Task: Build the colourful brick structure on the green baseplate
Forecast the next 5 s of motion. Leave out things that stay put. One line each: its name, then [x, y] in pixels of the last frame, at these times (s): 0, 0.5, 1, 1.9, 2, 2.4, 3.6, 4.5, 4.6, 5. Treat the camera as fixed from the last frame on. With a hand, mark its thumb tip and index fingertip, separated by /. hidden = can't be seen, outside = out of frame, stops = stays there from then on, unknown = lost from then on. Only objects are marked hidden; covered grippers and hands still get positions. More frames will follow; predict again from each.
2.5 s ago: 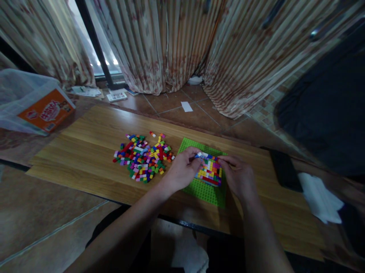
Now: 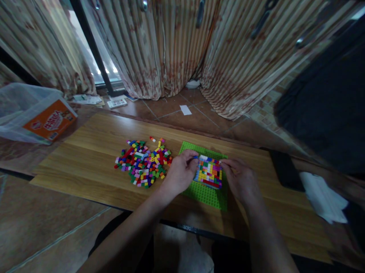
bunch of blue and white bricks: [197, 159] [198, 159] [203, 163] hidden hidden hidden hidden hidden hidden hidden
left hand: [197, 161]/[200, 157] [198, 161]/[200, 159] [206, 162]/[208, 158] [198, 166]/[202, 163] [198, 167]/[201, 164] [197, 168]/[202, 164] [179, 160]/[184, 157] [163, 167]/[163, 156] [160, 166]/[163, 155] [161, 163]/[164, 154]
right hand: [222, 163]/[218, 164] [221, 164]/[217, 165] [206, 172]/[204, 159] [221, 168]/[221, 164] [221, 168]/[221, 164] [219, 168]/[219, 164] [219, 165]/[222, 158] [222, 163]/[221, 161] stops

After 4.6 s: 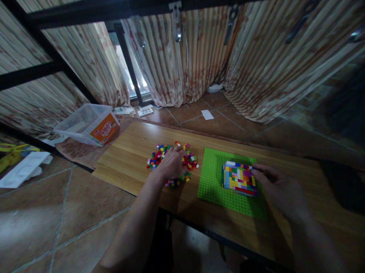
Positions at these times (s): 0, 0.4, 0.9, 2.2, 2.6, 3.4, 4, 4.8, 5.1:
long red brick: hidden hidden [233, 171] [244, 167] [242, 167] [240, 166] [241, 167] [244, 168] [244, 168]
left hand: [185, 168]/[188, 159] [186, 166]/[189, 157] [234, 182]/[235, 165] [238, 167]/[239, 166] [237, 166]/[239, 165] [237, 163]/[239, 165] [237, 165]/[240, 165] [224, 150]/[227, 155] [175, 147]/[179, 146]
right hand: [252, 170]/[250, 167] [254, 170]/[251, 167] [271, 164]/[266, 166] [262, 168]/[255, 166] [251, 165]/[246, 162] [246, 163]/[242, 164] [245, 165]/[243, 165] [261, 162]/[252, 165] [264, 167]/[260, 168]

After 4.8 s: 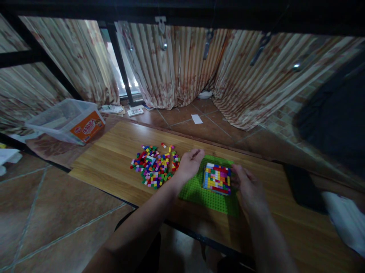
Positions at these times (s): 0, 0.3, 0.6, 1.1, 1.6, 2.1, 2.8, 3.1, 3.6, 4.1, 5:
bunch of green, white and yellow bricks: hidden hidden hidden hidden hidden [202, 163] [214, 167] [213, 167] [199, 159] [200, 162] [202, 164]
left hand: [205, 153]/[208, 157] [160, 149]/[164, 148] [141, 161]/[151, 157] [146, 163]/[156, 158] [153, 159]/[153, 158] [205, 168]/[200, 162] [223, 173]/[219, 172] [222, 173]/[218, 173] [205, 162]/[202, 167] [206, 165]/[202, 170] [206, 169]/[205, 173]
right hand: [235, 165]/[229, 167] [238, 169]/[236, 170] [233, 171]/[233, 170] [231, 171]/[231, 171] [233, 169]/[233, 169] [211, 169]/[210, 166] [221, 170]/[219, 169] [224, 170]/[221, 169] [219, 169]/[218, 167] [214, 167]/[213, 167] [215, 166]/[214, 165]

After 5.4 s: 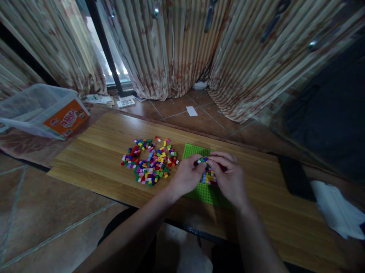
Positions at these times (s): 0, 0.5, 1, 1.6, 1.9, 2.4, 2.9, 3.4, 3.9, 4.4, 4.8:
bunch of green, white and yellow bricks: [203, 160] [202, 160] [197, 159] [199, 160] [199, 161] [200, 161] [199, 162] [196, 160] [200, 163] stops
left hand: [206, 164]/[207, 168] [204, 163]/[204, 169] [200, 162]/[200, 168] [202, 164]/[202, 169] [203, 165]/[201, 171] [202, 164]/[203, 170] [203, 164]/[204, 169] [198, 163]/[198, 170] [202, 166]/[208, 165] [202, 167]/[209, 168] [201, 166]/[207, 160]
right hand: [210, 161]/[206, 160] [212, 160]/[207, 161] [211, 160]/[207, 160] [210, 160]/[208, 161] [208, 160]/[209, 158] [210, 160]/[211, 153] [204, 160]/[202, 161] [209, 160]/[206, 160] [209, 159]/[207, 161] [209, 162]/[204, 161] [213, 163]/[208, 159]

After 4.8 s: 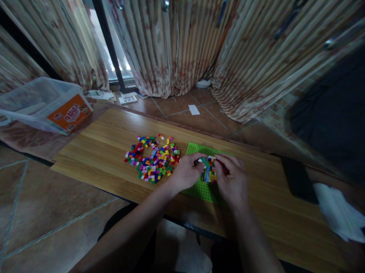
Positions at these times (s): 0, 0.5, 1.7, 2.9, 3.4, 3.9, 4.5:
left hand: [205, 165]/[210, 160] [212, 165]/[215, 163] [204, 170]/[210, 171] [209, 166]/[214, 157] [204, 161]/[208, 154] [203, 167]/[209, 165] [202, 168]/[210, 166]

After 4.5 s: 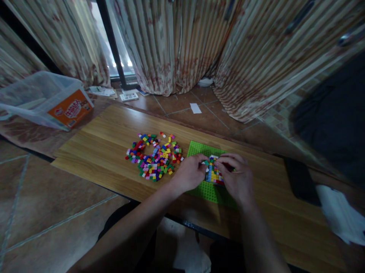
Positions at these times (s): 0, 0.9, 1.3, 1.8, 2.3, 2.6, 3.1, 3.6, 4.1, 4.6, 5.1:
bunch of green, white and yellow bricks: [205, 163] [213, 161] [209, 160] [208, 163] [207, 164] [207, 163] [212, 162] [207, 161] [207, 163] [207, 163] [211, 162]
left hand: [204, 167]/[212, 165] [211, 163]/[216, 161] [207, 161]/[211, 161] [204, 163]/[210, 162] [204, 163]/[210, 164] [205, 163]/[212, 163] [213, 166]/[219, 159] [205, 159]/[210, 159] [206, 161]/[210, 162] [206, 162]/[210, 163] [210, 164]/[212, 162]
right hand: [218, 161]/[215, 163] [216, 163]/[213, 162] [228, 162]/[223, 160] [220, 163]/[218, 164] [220, 162]/[218, 164] [219, 162]/[217, 164] [217, 163]/[213, 163] [233, 161]/[228, 161] [223, 164]/[221, 165] stops

